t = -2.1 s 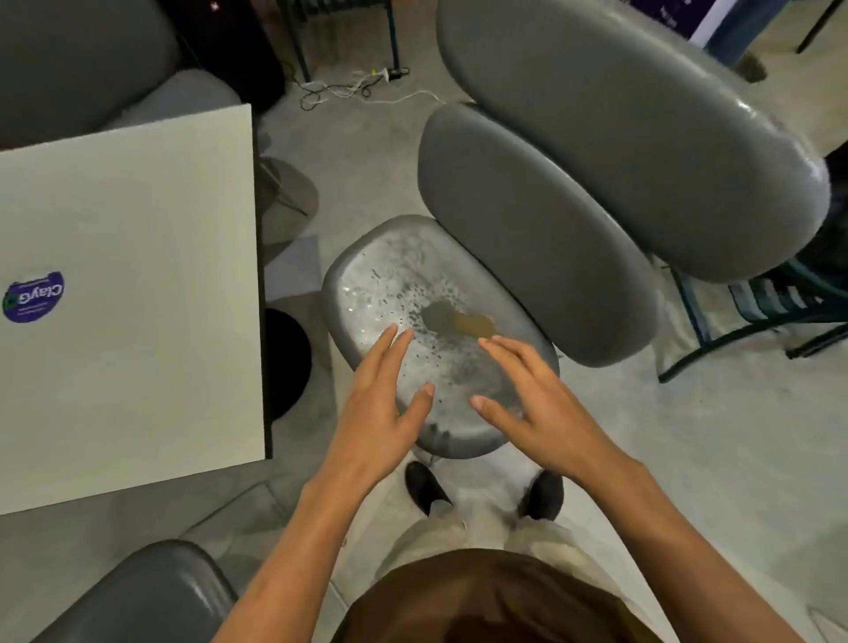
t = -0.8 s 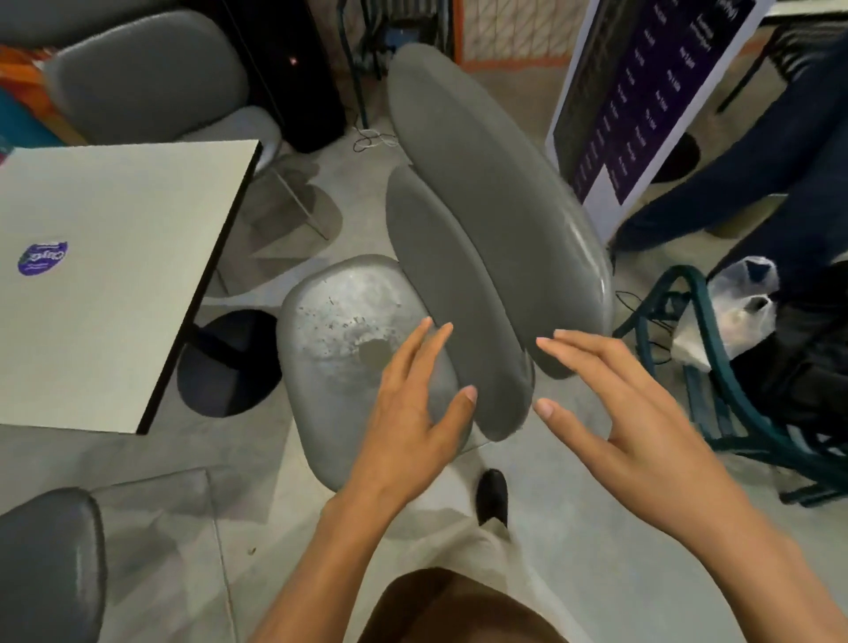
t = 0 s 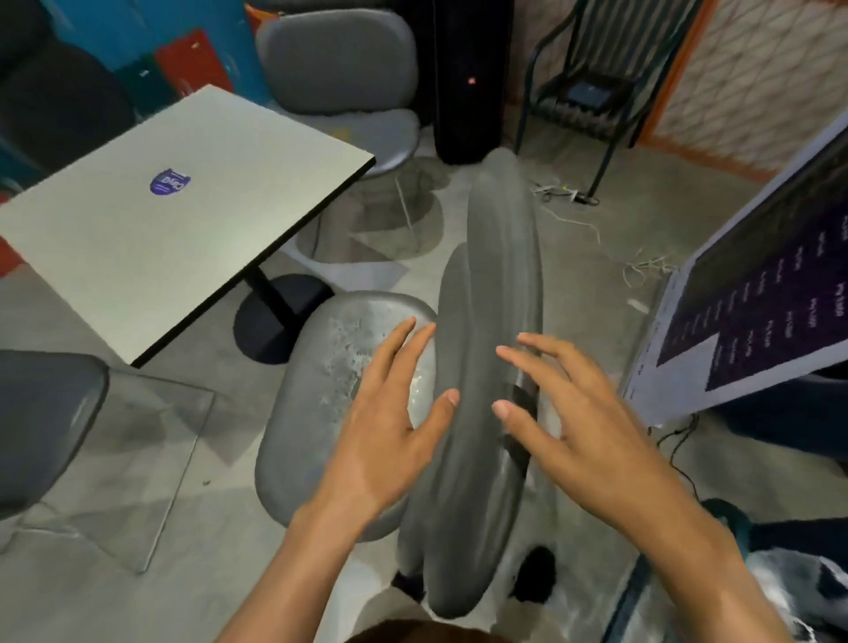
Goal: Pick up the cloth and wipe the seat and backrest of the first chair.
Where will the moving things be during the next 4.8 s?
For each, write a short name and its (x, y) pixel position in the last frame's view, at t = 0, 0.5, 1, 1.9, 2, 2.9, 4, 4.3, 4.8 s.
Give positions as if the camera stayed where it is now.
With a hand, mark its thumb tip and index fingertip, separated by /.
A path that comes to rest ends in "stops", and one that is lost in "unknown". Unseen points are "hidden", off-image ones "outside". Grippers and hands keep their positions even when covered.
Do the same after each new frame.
left hand: (454, 390)/(430, 320) (535, 344)/(487, 286) (549, 186)/(510, 140) (586, 22)/outside (596, 10)/outside outside outside (595, 33)/(595, 31) (590, 79)/(592, 76)
right hand: (501, 405)/(495, 345) (592, 317)/(561, 273) (578, 174)/(559, 145) (615, 7)/(596, 11) outside outside outside (617, 28)/(619, 32) (607, 82)/(613, 81)

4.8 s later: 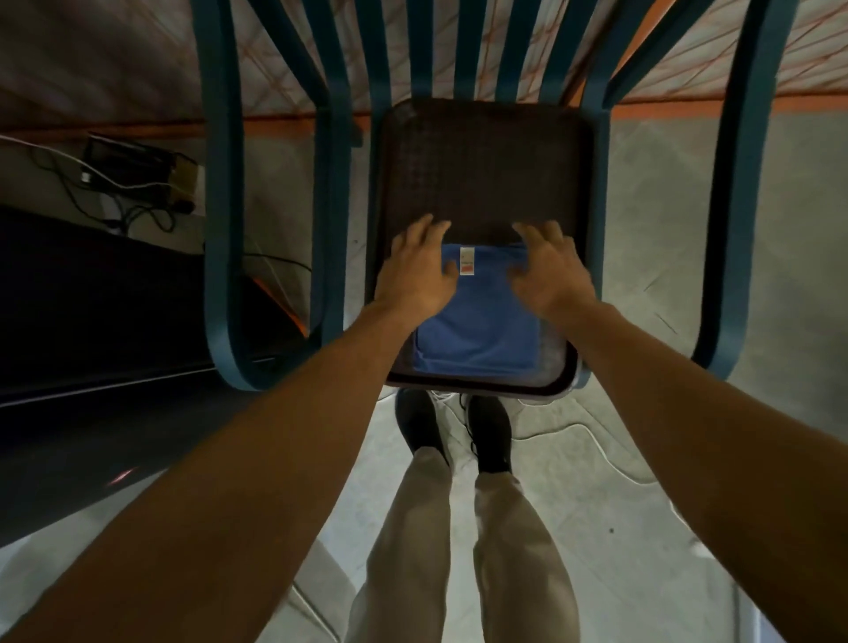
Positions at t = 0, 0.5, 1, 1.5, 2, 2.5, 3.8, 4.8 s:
blue cloth with a tag: (477, 312) (480, 321) (485, 342) (522, 373) hidden hidden outside outside
left hand: (451, 261)/(442, 218) (447, 289)/(445, 255) (430, 323)/(426, 306) (400, 385)/(390, 350) unknown
right hand: (513, 264)/(520, 223) (518, 285)/(512, 270) (536, 318)/(529, 301) (648, 367)/(626, 333) unknown

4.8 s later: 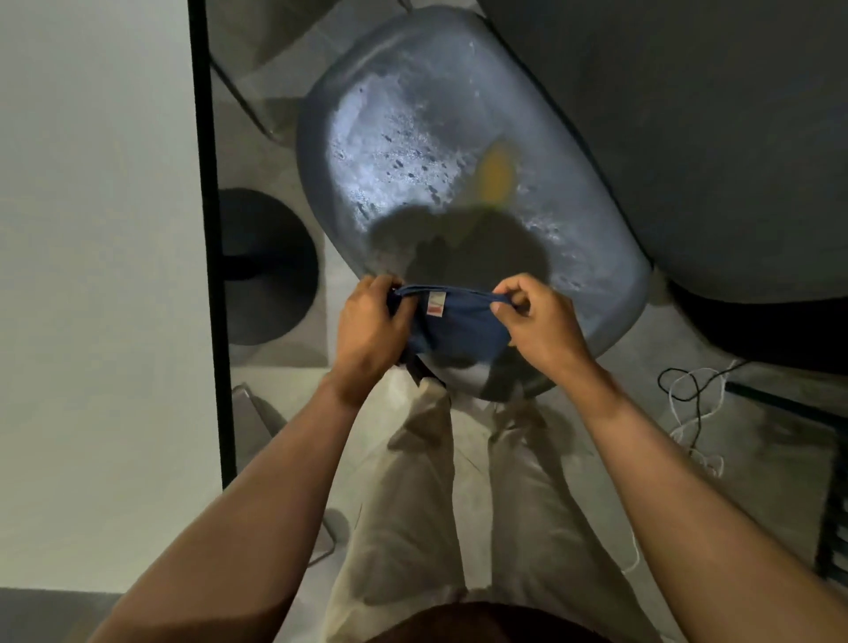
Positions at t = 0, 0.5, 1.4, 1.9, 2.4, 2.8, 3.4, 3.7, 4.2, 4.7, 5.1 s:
blue cloth with a tag: (454, 322) (464, 282) (389, 191) (417, 109) (407, 72) (451, 82) (480, 114) (494, 183) (444, 149) (472, 253) (496, 178)
left hand: (411, 294)/(407, 293) (437, 259)/(432, 243) (418, 202)/(402, 171) (452, 129)/(443, 93) (442, 90)/(429, 51) (473, 114)/(481, 83) (506, 141)/(514, 112) (513, 216)/(526, 190) (469, 164)/(464, 133) (479, 276)/(484, 248) (524, 193)/(520, 162)
right hand: (495, 305)/(496, 299) (500, 256)/(497, 249) (526, 250)/(546, 220) (527, 251)/(547, 221) (525, 253)/(545, 222) (524, 254)/(544, 222) (524, 255)/(543, 223) (529, 252)/(545, 224) (550, 287)/(560, 257) stops

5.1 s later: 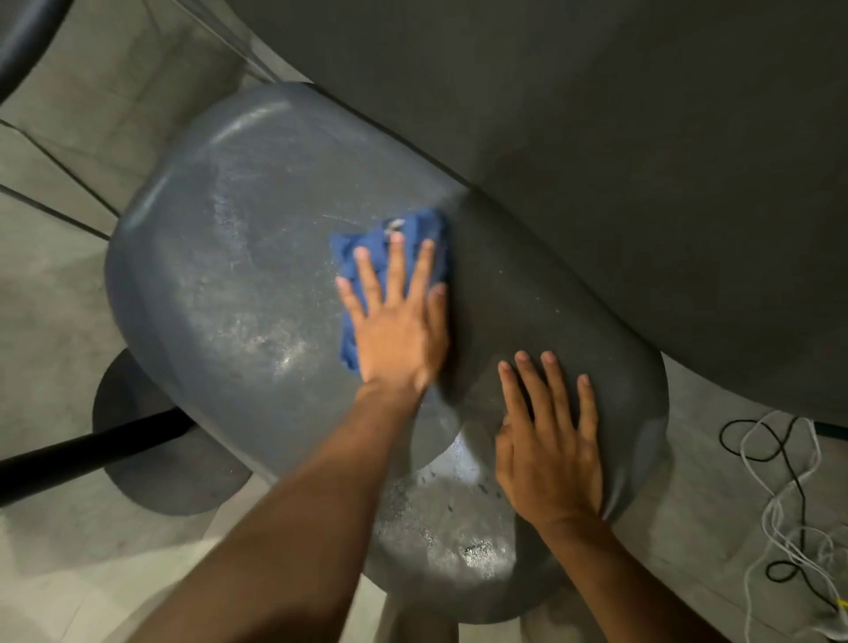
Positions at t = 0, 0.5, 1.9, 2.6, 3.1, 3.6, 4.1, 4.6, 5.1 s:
blue cloth with a tag: (391, 278) (317, 275) (424, 243) (232, 209) (434, 377) (504, 317) (504, 335) (585, 403) (550, 380)
left hand: (434, 290)/(419, 247) (346, 283)/(333, 242) (441, 271)/(450, 232) (257, 233)/(229, 197) (456, 411)/(466, 365) (532, 339)/(525, 288) (531, 352)/(518, 300) (503, 429)/(507, 374) (434, 418)/(424, 370)
right hand: (515, 422)/(515, 364) (508, 420)/(514, 365) (513, 415)/(514, 362) (501, 416)/(514, 357) (502, 414)/(511, 362) (562, 484)/(583, 435) (564, 484)/(597, 437) (537, 437)/(540, 391) (513, 382)/(522, 330)

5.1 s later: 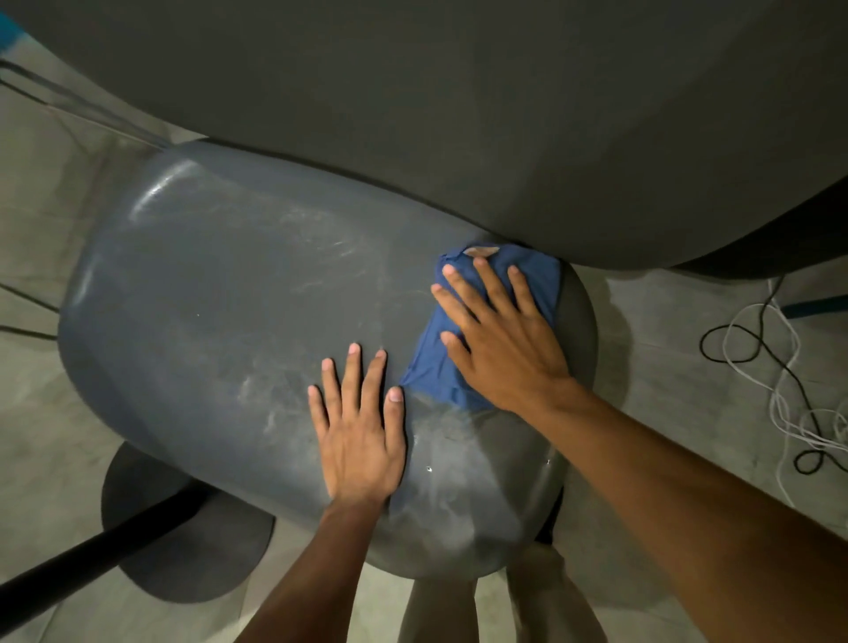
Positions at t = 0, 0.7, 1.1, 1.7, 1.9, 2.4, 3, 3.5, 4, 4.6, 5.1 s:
blue cloth with a tag: (485, 322) (531, 326) (516, 412) (462, 417) (419, 359) (449, 451) (414, 459) (378, 420) (219, 413) (366, 508) (433, 514)
left hand: (389, 388)/(373, 352) (386, 391)/(366, 355) (384, 391)/(363, 355) (310, 410)/(280, 379) (296, 423)/(268, 395) (292, 424)/(265, 395) (266, 435)/(256, 404) (341, 437)/(333, 398) (238, 407)/(216, 376) (382, 513)/(359, 473) (473, 523)/(440, 480)
right hand: (451, 333)/(448, 287) (507, 322)/(568, 279) (477, 443)/(508, 381) (432, 459)/(432, 398) (383, 390)/(385, 337) (421, 506)/(415, 442) (394, 521)/(384, 457) (338, 412)/(330, 375) (448, 411)/(450, 362) (451, 406)/(445, 361) (455, 405)/(447, 361)

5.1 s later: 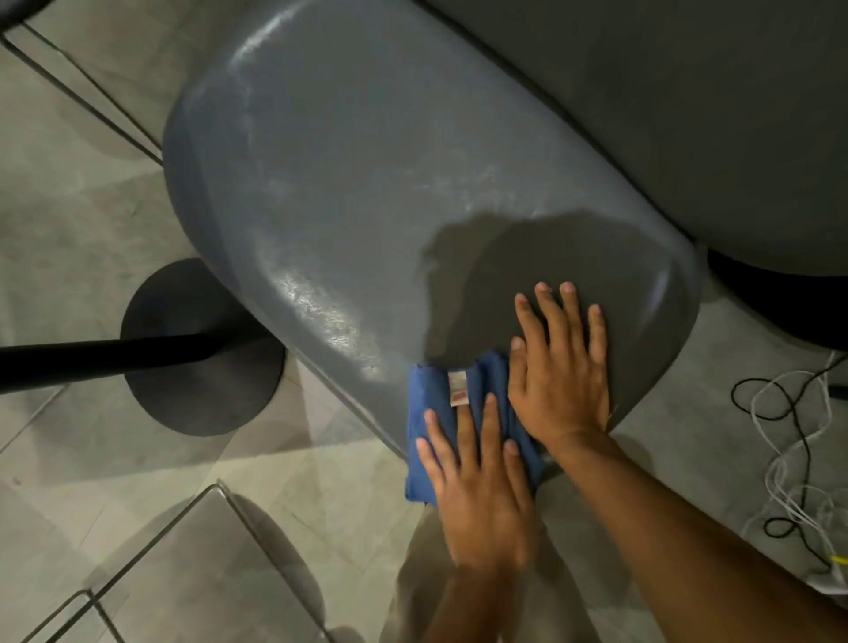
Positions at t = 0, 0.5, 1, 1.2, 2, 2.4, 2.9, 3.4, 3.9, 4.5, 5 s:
blue cloth with a tag: (466, 424) (463, 365) (458, 322) (497, 389) (522, 400) (559, 355) (516, 309) (426, 287) (459, 318) (520, 212) (478, 151)
left hand: (503, 445)/(483, 398) (503, 386)/(499, 340) (509, 321)/(487, 276) (536, 428)/(545, 383) (563, 444)/(581, 406) (604, 397)/(613, 351) (579, 318)/(575, 269) (475, 276)/(460, 237) (489, 346)/(496, 304) (559, 248)/(579, 214) (542, 179)/(544, 138)
right hand: (526, 337)/(533, 294) (547, 331)/(534, 296) (606, 350)/(583, 310) (630, 355)/(604, 313) (630, 361)/(685, 325) (649, 345)/(667, 327) (647, 344)/(663, 327) (625, 358)/(636, 318) (570, 305)/(602, 247) (535, 320)/(588, 250) (533, 319)/(585, 247)

